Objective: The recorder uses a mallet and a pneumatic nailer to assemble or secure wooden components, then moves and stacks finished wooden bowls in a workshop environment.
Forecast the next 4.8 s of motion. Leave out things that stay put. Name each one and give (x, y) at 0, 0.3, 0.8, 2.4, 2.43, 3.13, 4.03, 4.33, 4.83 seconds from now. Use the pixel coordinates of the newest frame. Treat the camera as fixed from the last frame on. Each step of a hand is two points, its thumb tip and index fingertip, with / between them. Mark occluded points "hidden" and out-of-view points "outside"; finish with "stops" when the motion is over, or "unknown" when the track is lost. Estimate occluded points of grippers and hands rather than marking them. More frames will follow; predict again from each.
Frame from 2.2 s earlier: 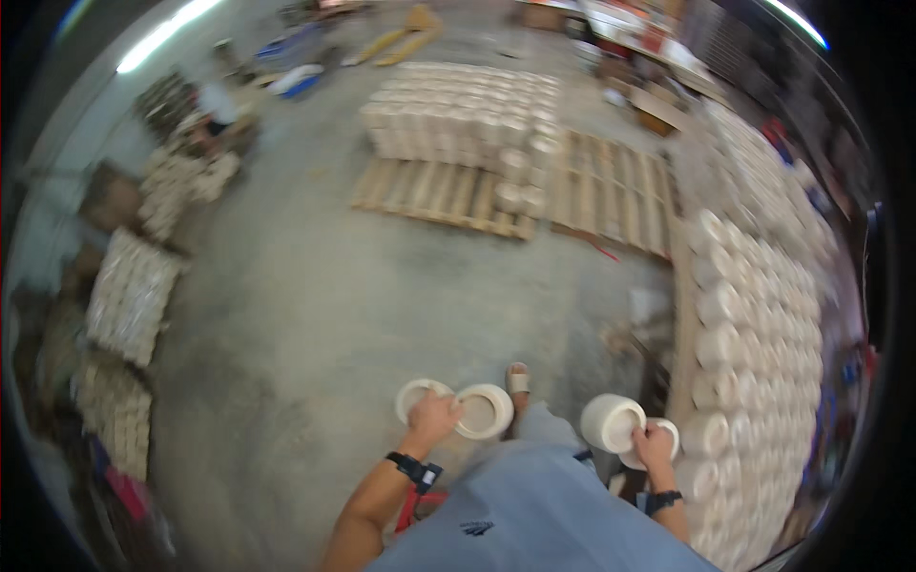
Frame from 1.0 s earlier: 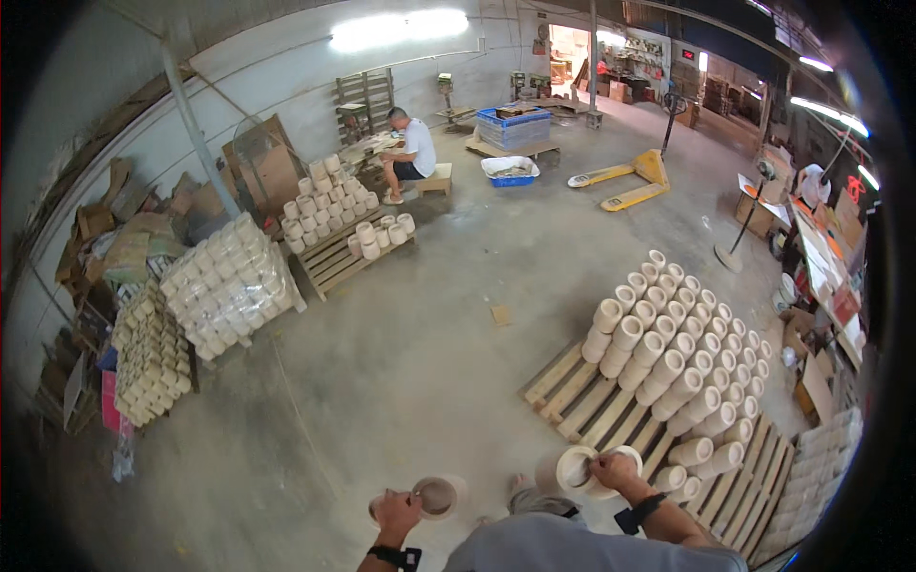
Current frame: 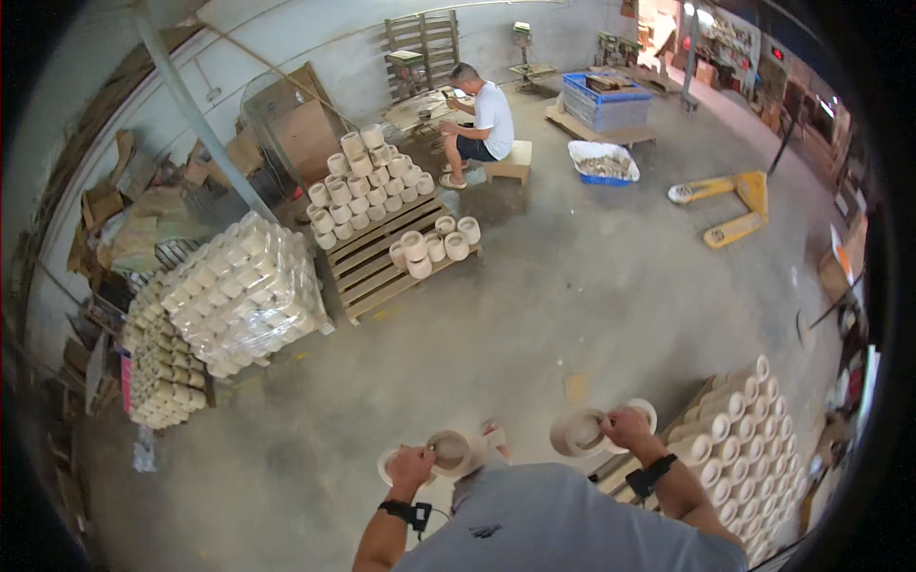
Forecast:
pair of wooden bowls: (431, 459) (434, 366) (433, 277) (444, 201) (444, 202) (440, 234) stops
pair of wooden bowls: (603, 429) (599, 352) (559, 242) (472, 175) (472, 177) (455, 219) stops
left hand: (432, 454)/(426, 459) (438, 363)/(431, 365) (437, 273)/(431, 276) (450, 202)/(446, 203) (452, 204)/(448, 204) (451, 236)/(449, 237) (446, 242)/(444, 250) (429, 277)/(431, 280) (490, 279)/(487, 282)
right hand: (604, 424)/(610, 424) (598, 349)/(604, 352) (558, 243)/(563, 245) (479, 178)/(476, 179) (479, 180)/(477, 182) (463, 222)/(463, 224) (486, 180)/(490, 183) (513, 168)/(514, 170) (465, 176)/(468, 176)

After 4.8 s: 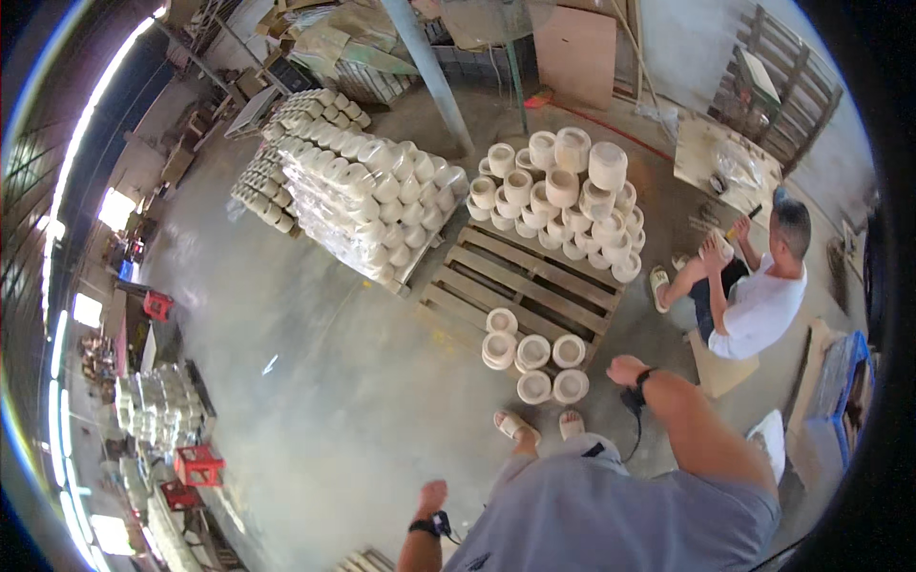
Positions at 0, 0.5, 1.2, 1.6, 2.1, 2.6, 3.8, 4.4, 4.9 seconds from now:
left hand: (448, 486)/(447, 482) (443, 524)/(446, 525) (483, 485)/(481, 483) (521, 444)/(518, 441) (528, 476)/(521, 481) (538, 476)/(535, 474) (541, 492)/(536, 491) (489, 533)/(487, 530) (472, 542)/(478, 540)
right hand: (611, 374)/(617, 375) (553, 426)/(562, 427) (758, 412)/(754, 407) (851, 389)/(851, 375) (844, 382)/(846, 370) (699, 409)/(699, 413) (688, 413)/(686, 419) (635, 419)/(638, 416) (535, 388)/(537, 380)

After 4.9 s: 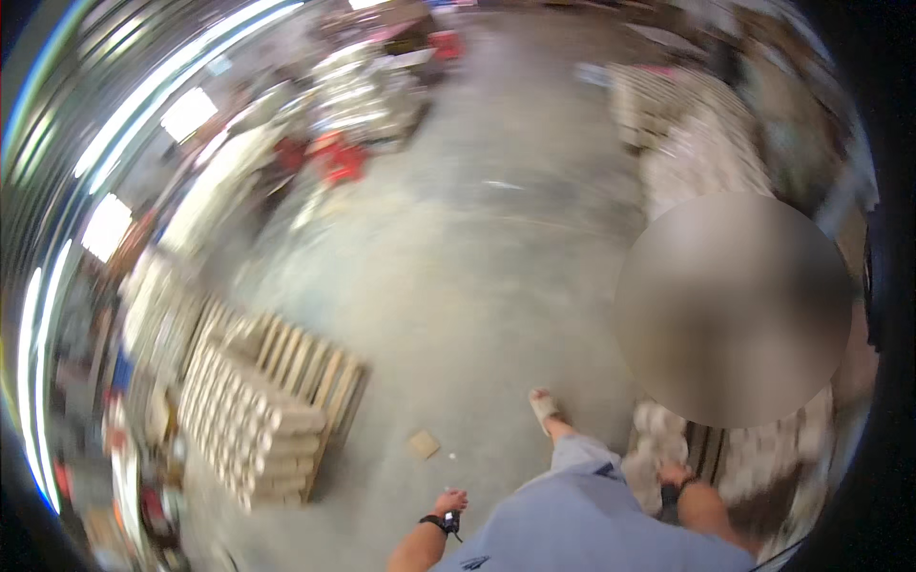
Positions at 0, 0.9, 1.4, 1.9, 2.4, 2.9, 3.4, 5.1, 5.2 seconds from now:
left hand: (463, 492)/(465, 495) (390, 405)/(396, 405) (336, 338)/(338, 339) (307, 313)/(308, 315) (276, 263)/(277, 267) (262, 258)/(264, 260) (237, 230)/(239, 234) (231, 204)/(232, 209) (231, 205)/(233, 210)
right hand: (654, 477)/(658, 474) (540, 315)/(542, 313) (486, 263)/(488, 263) (363, 203)/(371, 204) (383, 212)/(388, 212) (315, 178)/(319, 179) (288, 177)/(292, 177) (246, 180)/(247, 180) (246, 180)/(247, 180)

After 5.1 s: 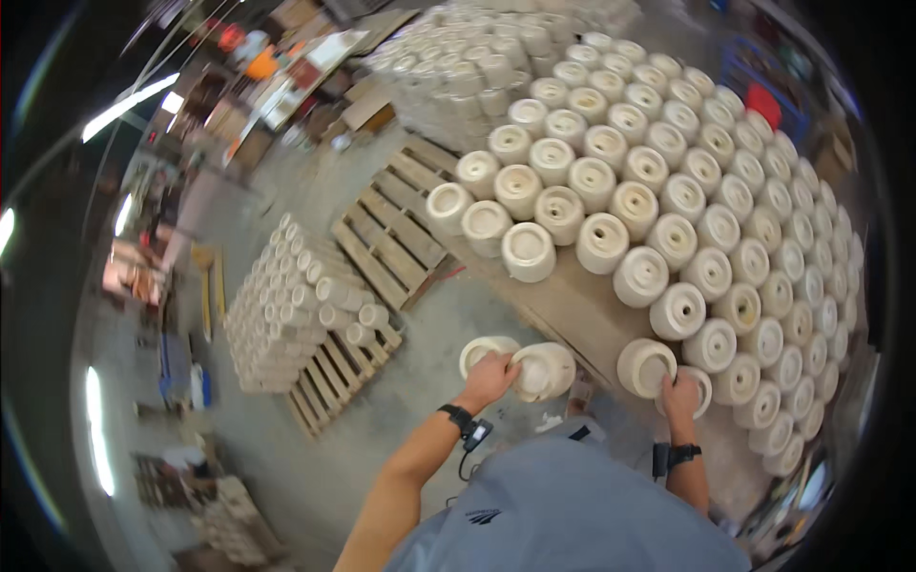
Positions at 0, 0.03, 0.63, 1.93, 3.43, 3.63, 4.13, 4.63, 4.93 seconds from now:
pair of wooden bowls: (517, 368) (507, 374) (401, 490) (366, 535) (227, 509) (225, 503) (227, 493) stops
pair of wooden bowls: (664, 378) (665, 377) (547, 389) (263, 425) (195, 462) (199, 470) (218, 482) stops
left hand: (522, 365)/(517, 358) (510, 371)/(505, 366) (397, 488)/(400, 491) (362, 542)/(368, 543) (222, 508)/(224, 509) (219, 500)/(221, 502) (220, 490)/(222, 492) stops
right hand: (666, 380)/(676, 376) (667, 378)/(676, 375) (560, 389)/(574, 384) (257, 427)/(260, 419) (193, 462)/(194, 463) (196, 470)/(197, 471) (214, 480)/(215, 481) stops

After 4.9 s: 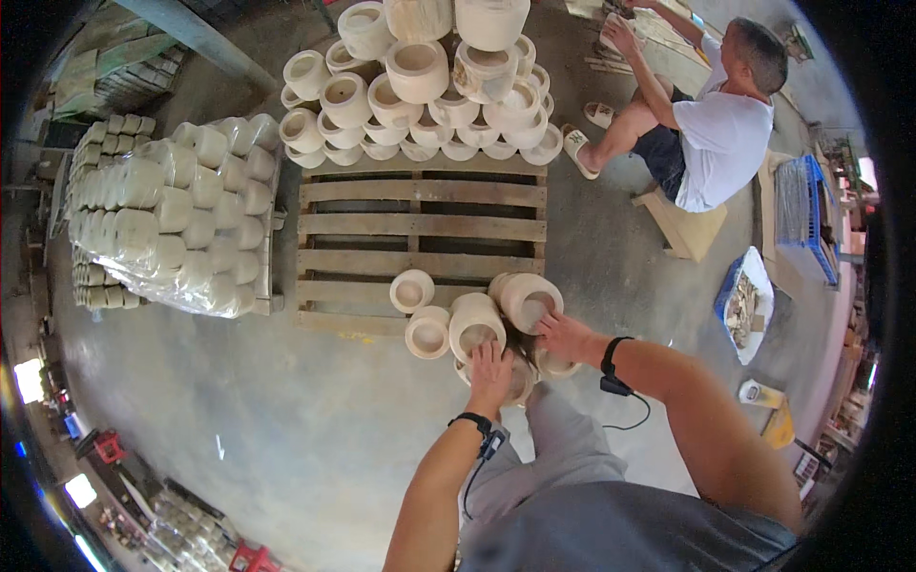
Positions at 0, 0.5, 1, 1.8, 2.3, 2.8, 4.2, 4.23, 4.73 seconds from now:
left hand: (508, 366)/(505, 354) (504, 370)/(508, 347) (443, 426)/(425, 408) (486, 532)/(489, 529) (507, 553)/(508, 547) (486, 555)/(491, 547) outside outside outside
right hand: (556, 345)/(551, 341) (580, 367)/(565, 352) (633, 378)/(636, 367) (628, 356)/(626, 353) (530, 382)/(531, 369) (392, 492)/(391, 479) (300, 552)/(299, 548) (301, 553)/(299, 550) outside

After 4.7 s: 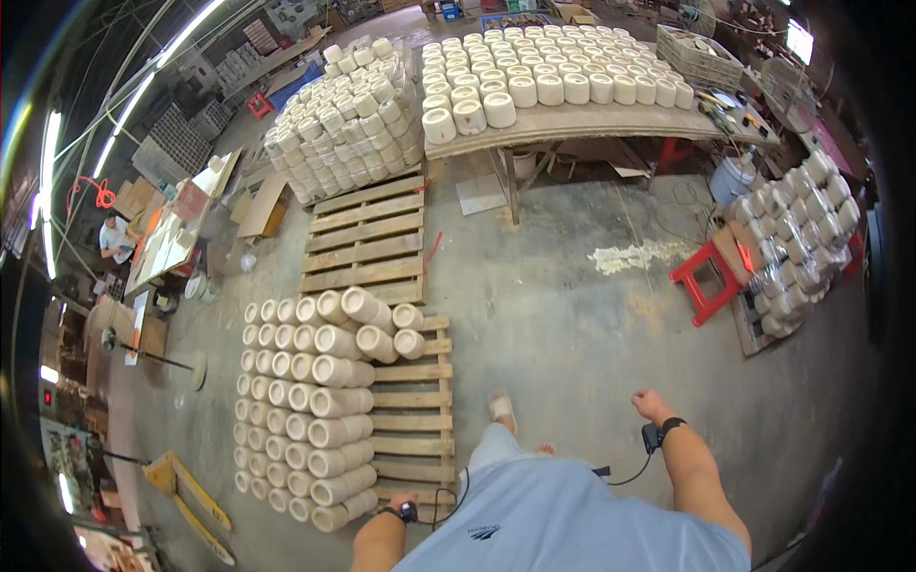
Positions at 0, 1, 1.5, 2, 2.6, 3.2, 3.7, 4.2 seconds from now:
single wooden bowl: (439, 126) (439, 126) (438, 121) (442, 130) (443, 150) (577, 310) (639, 350) (653, 358)
pair of wooden bowls: (485, 113) (485, 113) (483, 109) (489, 117) (487, 118) (486, 127) (460, 223) (424, 390)
left hand: (418, 501)/(416, 502) (456, 202)/(453, 205) (450, 131)/(446, 121) (453, 134)/(459, 124) (455, 153)/(449, 143) (564, 306)/(563, 330) (623, 347)/(627, 367) (642, 371)/(661, 381)
right hand: (632, 400)/(634, 400) (590, 203)/(596, 207) (486, 107)/(491, 101) (483, 114)/(494, 116) (481, 114)/(490, 116) (481, 122)/(487, 120) (456, 213)/(463, 212) (421, 394)/(418, 384)

